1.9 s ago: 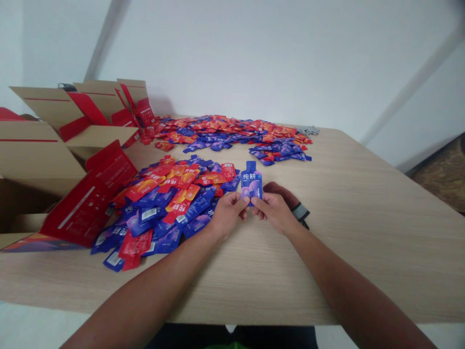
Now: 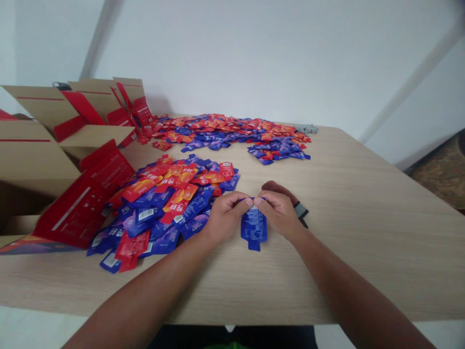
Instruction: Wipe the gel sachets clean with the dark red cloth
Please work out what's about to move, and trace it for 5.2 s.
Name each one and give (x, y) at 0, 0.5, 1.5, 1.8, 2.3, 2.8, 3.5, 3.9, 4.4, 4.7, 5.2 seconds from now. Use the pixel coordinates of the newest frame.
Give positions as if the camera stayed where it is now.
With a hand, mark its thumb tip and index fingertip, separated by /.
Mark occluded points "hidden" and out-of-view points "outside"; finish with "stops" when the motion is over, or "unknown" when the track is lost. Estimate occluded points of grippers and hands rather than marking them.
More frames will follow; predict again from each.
blue gel sachet: (254, 223) (254, 219) (255, 215) (254, 219) (254, 222) (256, 212) (256, 214) (256, 210) (256, 206) (256, 205) (255, 213)
dark red cloth: (286, 196) (286, 196) (286, 196) (286, 196) (277, 191) (278, 188) (249, 200) (251, 190) (254, 181) (263, 181) (252, 195)
left hand: (254, 201)/(253, 206) (250, 196)/(242, 207) (252, 201)/(248, 209) (244, 208)/(247, 202) (260, 220)/(251, 229) (260, 227)/(266, 223) (261, 224)/(264, 222) stops
right hand: (255, 200)/(258, 211) (252, 197)/(260, 205) (256, 195)/(263, 204) (263, 192)/(264, 195) (272, 196)/(277, 180) (275, 189)/(275, 176) (257, 204)/(250, 196) (257, 195)/(250, 188) (259, 186)/(255, 178) (265, 185)/(261, 176) (257, 203)/(251, 192)

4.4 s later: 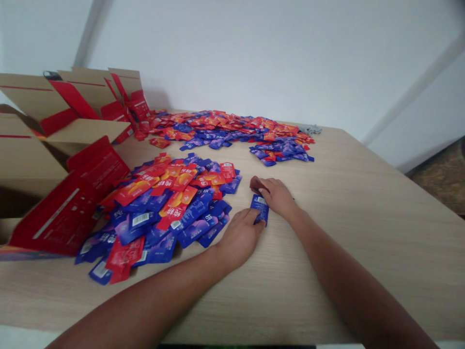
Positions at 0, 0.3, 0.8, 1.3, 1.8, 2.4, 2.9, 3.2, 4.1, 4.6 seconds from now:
dark red cloth: (259, 186) (269, 187) (257, 203) (264, 191) (264, 203) (265, 196) (267, 195) (259, 200) (260, 198) (270, 190)
right hand: (261, 189)/(257, 180) (269, 189)/(264, 178) (260, 208)/(253, 196) (266, 195)/(263, 183) (264, 206)/(258, 191) (264, 201)/(260, 187) (266, 199)/(262, 184) (263, 206)/(254, 191) (261, 205)/(254, 190) (270, 195)/(268, 181)

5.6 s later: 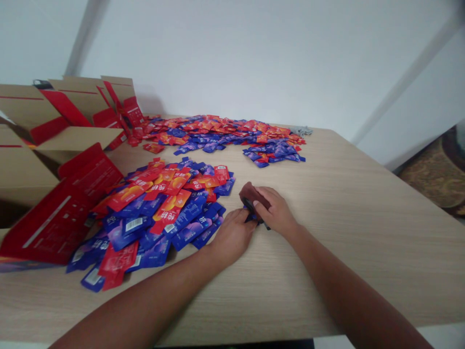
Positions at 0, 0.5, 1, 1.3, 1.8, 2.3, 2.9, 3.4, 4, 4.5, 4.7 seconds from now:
dark red cloth: (254, 198) (256, 195) (252, 198) (251, 199) (261, 190) (250, 199) (259, 191) (257, 193) (250, 200) (259, 193) (261, 191)
right hand: (257, 202)/(252, 188) (258, 199)/(254, 188) (256, 202)/(250, 189) (254, 204)/(247, 191) (262, 194)/(260, 182) (252, 204)/(246, 191) (262, 195)/(259, 183) (259, 196)/(256, 186) (253, 204)/(247, 194) (261, 195)/(258, 186) (263, 194)/(260, 184)

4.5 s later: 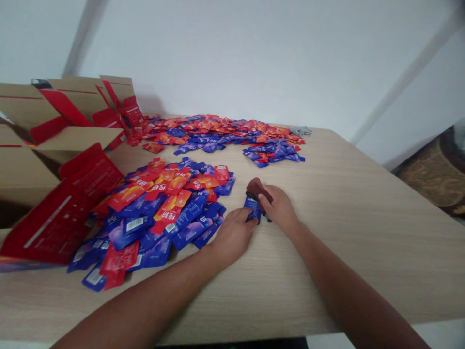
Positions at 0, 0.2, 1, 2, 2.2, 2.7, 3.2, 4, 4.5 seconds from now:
dark red cloth: (259, 193) (261, 192) (260, 188) (264, 194) (252, 200) (263, 193) (261, 194) (259, 197) hidden
right hand: (261, 195)/(258, 187) (263, 194)/(261, 184) (261, 190)/(258, 183) (265, 195)/(264, 182) (255, 204)/(250, 192) (263, 200)/(260, 184) (262, 201)/(259, 185) (259, 201)/(260, 193) unknown

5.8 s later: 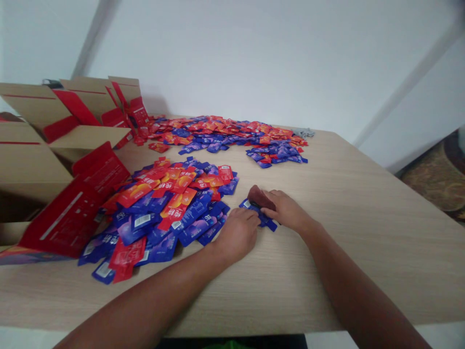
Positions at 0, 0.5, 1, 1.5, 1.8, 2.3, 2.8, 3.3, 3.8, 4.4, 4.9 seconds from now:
dark red cloth: (262, 200) (270, 189) (259, 203) (260, 198) (263, 193) (262, 191) (255, 201) (264, 189) (253, 200) (255, 199) (260, 191)
left hand: (253, 229)/(261, 226) (250, 226)/(250, 222) (258, 227)/(250, 219) (255, 226)/(252, 220) stops
right hand: (262, 210)/(257, 194) (272, 196)/(272, 181) (262, 211)/(255, 202) (259, 206)/(258, 188) (262, 201)/(261, 190) (262, 195)/(261, 192) (256, 207)/(252, 202) (262, 195)/(261, 189) (256, 204)/(252, 201) (257, 204)/(254, 200) (260, 197)/(258, 194)

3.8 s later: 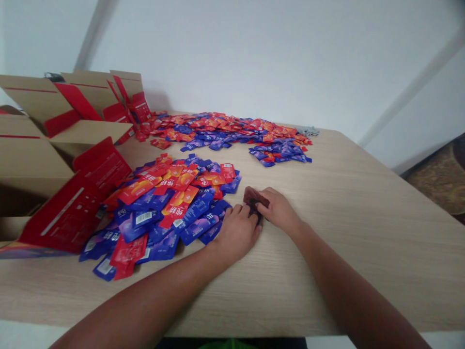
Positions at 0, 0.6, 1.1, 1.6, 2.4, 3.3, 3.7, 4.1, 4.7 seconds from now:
dark red cloth: (256, 200) (258, 199) (263, 191) (257, 199) (259, 201) (275, 190) (277, 188) (262, 197) (261, 193)
left hand: (260, 226)/(257, 220) (260, 227)/(256, 222) (260, 227)/(257, 220) (260, 226)/(256, 223) (260, 227)/(256, 221) (256, 221)/(254, 215) (247, 213)/(249, 208) (260, 236)/(260, 228) (260, 237)/(260, 229)
right hand: (259, 204)/(255, 200) (261, 204)/(257, 199) (263, 196)/(261, 194) (259, 203)/(257, 200) (261, 205)/(261, 202) (272, 189)/(275, 191) (275, 188)/(277, 189) (264, 204)/(261, 199) (262, 199)/(259, 196)

